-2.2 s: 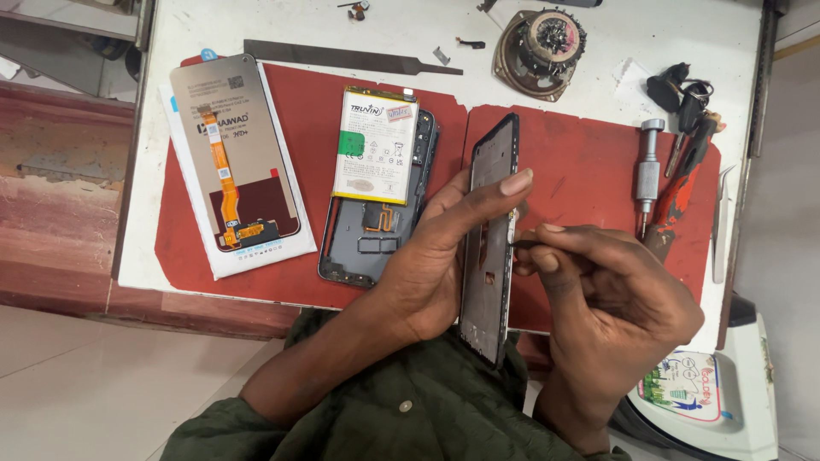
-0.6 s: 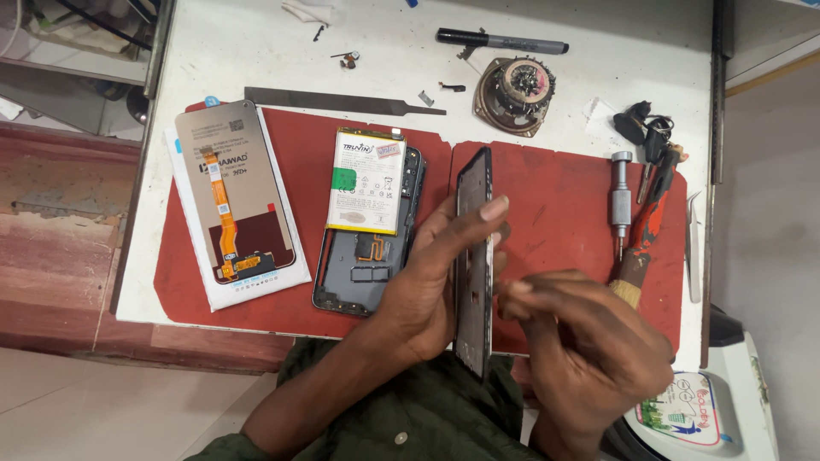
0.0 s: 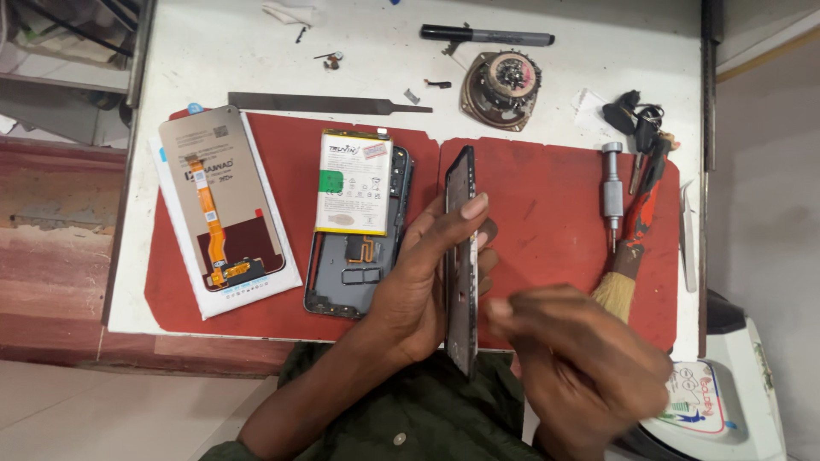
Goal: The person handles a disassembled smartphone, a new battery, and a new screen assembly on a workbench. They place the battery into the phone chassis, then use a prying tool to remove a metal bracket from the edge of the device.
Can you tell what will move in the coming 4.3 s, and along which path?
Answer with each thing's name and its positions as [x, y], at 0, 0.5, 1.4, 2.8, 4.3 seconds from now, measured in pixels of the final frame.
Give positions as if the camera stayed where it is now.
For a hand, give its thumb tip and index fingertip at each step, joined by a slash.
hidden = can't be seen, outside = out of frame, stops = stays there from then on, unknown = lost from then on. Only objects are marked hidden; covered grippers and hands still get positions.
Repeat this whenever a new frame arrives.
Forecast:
dark phone mid-frame: [461, 262] [458, 262] [466, 275] [465, 273] [476, 288]
left hand: [477, 203]/[469, 208] [472, 203]/[461, 216] [483, 224]/[474, 211] [449, 215]/[459, 209] [489, 247]/[453, 158]
right hand: [515, 308]/[513, 303] [506, 376]/[499, 362] [532, 297]/[521, 294] [563, 306]/[552, 310] [545, 341]/[520, 321]

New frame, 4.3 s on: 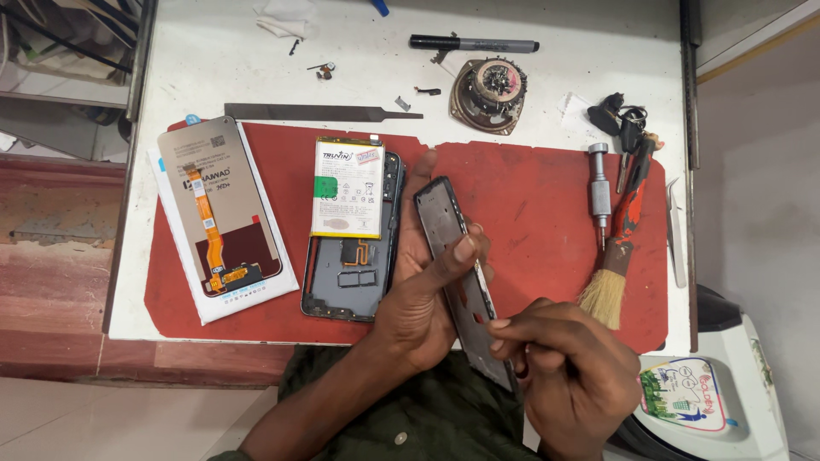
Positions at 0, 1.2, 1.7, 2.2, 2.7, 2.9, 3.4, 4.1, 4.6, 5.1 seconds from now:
dark phone mid-frame: [466, 287] [467, 308] [464, 290] stops
left hand: [475, 246]/[439, 162] [482, 243]/[464, 193] [488, 210]/[464, 184] [487, 197]/[462, 193] [487, 198]/[466, 192] [485, 199]/[465, 194] [485, 198]/[465, 195] [485, 201]/[461, 198] [484, 202]/[456, 202] [483, 201]/[464, 198]
right hand: [533, 334]/[510, 317] [532, 338]/[553, 345] [505, 305]/[509, 294] [498, 295]/[503, 277] [506, 292]/[504, 277] [505, 289]/[503, 270] [504, 277]/[500, 263] [493, 296]/[497, 287] [498, 284]/[499, 273] [509, 282]/[505, 266]

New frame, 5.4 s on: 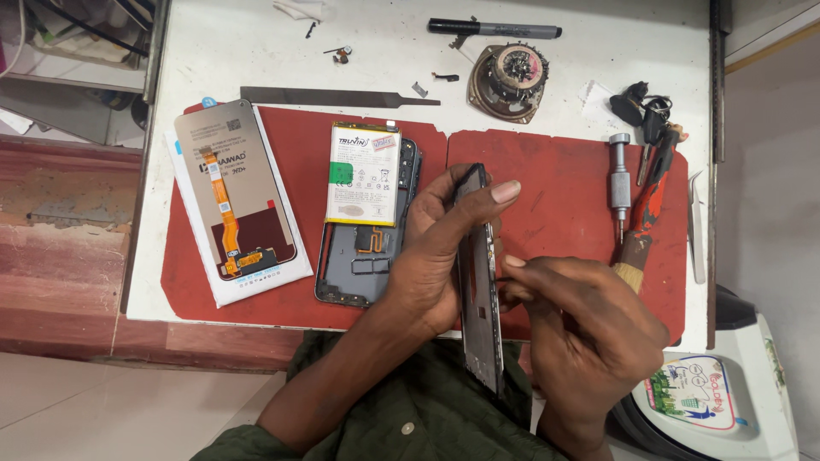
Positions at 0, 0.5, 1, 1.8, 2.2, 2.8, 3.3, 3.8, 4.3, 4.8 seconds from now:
left hand: [504, 191]/[484, 189] [503, 190]/[485, 188] [509, 194]/[486, 183] [506, 197]/[486, 179] [505, 197]/[485, 177] [505, 198]/[485, 178] [506, 196]/[483, 177] [507, 198]/[485, 178] [505, 195]/[484, 177] [502, 193]/[480, 172]
right hand: [532, 277]/[526, 260] [527, 276]/[524, 259] [538, 290]/[520, 278] [535, 277]/[528, 266] [531, 277]/[524, 266] [538, 281]/[525, 264] [551, 287]/[531, 273] [544, 275]/[532, 258] [544, 280]/[528, 271] [548, 303]/[528, 295]

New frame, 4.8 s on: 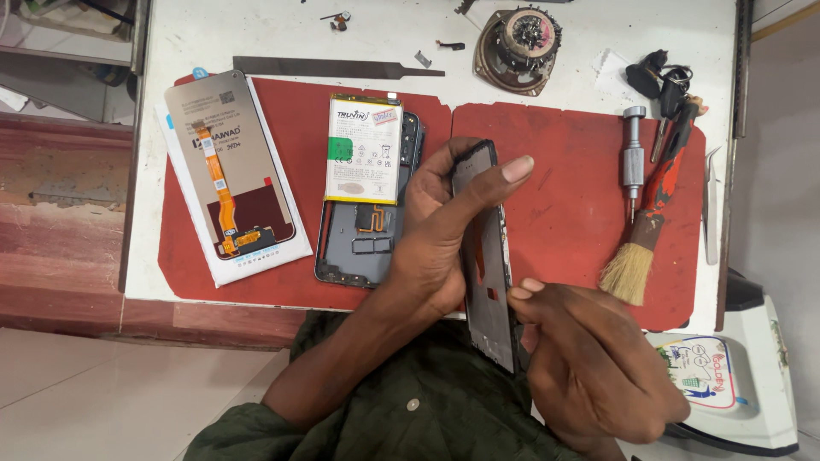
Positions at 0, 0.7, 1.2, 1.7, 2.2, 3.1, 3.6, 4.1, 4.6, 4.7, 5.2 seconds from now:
right hand: [560, 292]/[540, 283] [557, 296]/[540, 289] [554, 280]/[539, 272] [562, 295]/[544, 288] [555, 332]/[542, 325] [554, 274]/[549, 261] [547, 271]/[538, 261] [544, 264]/[542, 256] [545, 261]/[543, 253] [546, 264]/[543, 256] [560, 281]/[543, 269]

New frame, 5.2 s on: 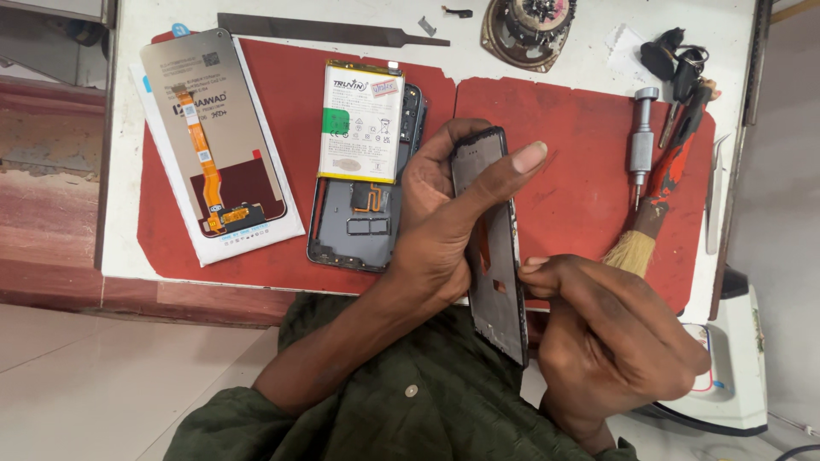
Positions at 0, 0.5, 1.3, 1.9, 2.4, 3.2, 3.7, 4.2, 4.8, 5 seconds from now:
dark phone mid-frame: [491, 247] [491, 242] [491, 244] [487, 241] [500, 261] [447, 255] [474, 270] [433, 241] [430, 220] [422, 214]
left hand: [528, 166]/[498, 134] [522, 160]/[494, 128] [522, 161]/[497, 134] [516, 155]/[493, 128] [524, 168]/[500, 140] [497, 219]/[441, 169] [533, 256]/[471, 202] [484, 210]/[421, 157] [458, 170]/[404, 135] [428, 127]/[387, 106]
right hand: [573, 269]/[558, 256] [585, 297]/[568, 281] [577, 309]/[561, 289] [559, 358]/[553, 356] [551, 228]/[558, 212] [496, 293]/[491, 274] [516, 299]/[522, 281] [485, 303]/[482, 277] [492, 293]/[479, 253] [506, 292]/[481, 250]

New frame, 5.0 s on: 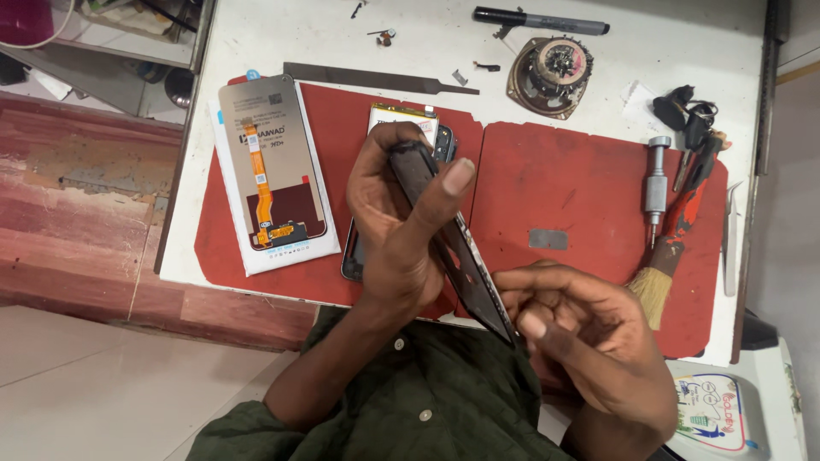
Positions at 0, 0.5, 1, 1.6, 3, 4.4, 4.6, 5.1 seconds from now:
dark phone mid-frame: [454, 246] [453, 245] [441, 243] [451, 262] [440, 255] [423, 257] [426, 261] [450, 279]
left hand: [461, 170]/[426, 153] [466, 171]/[429, 155] [497, 206]/[437, 175] [518, 253]/[457, 219] [469, 189]/[426, 166] [481, 223]/[406, 195] [498, 239]/[420, 210] [528, 270]/[458, 238]
right hand: [529, 323]/[504, 283] [536, 308]/[531, 286] [496, 289]/[506, 274] [511, 297]/[538, 274] [581, 322]/[567, 325] [506, 312]/[521, 296] [506, 310]/[520, 297] [510, 305]/[536, 280]

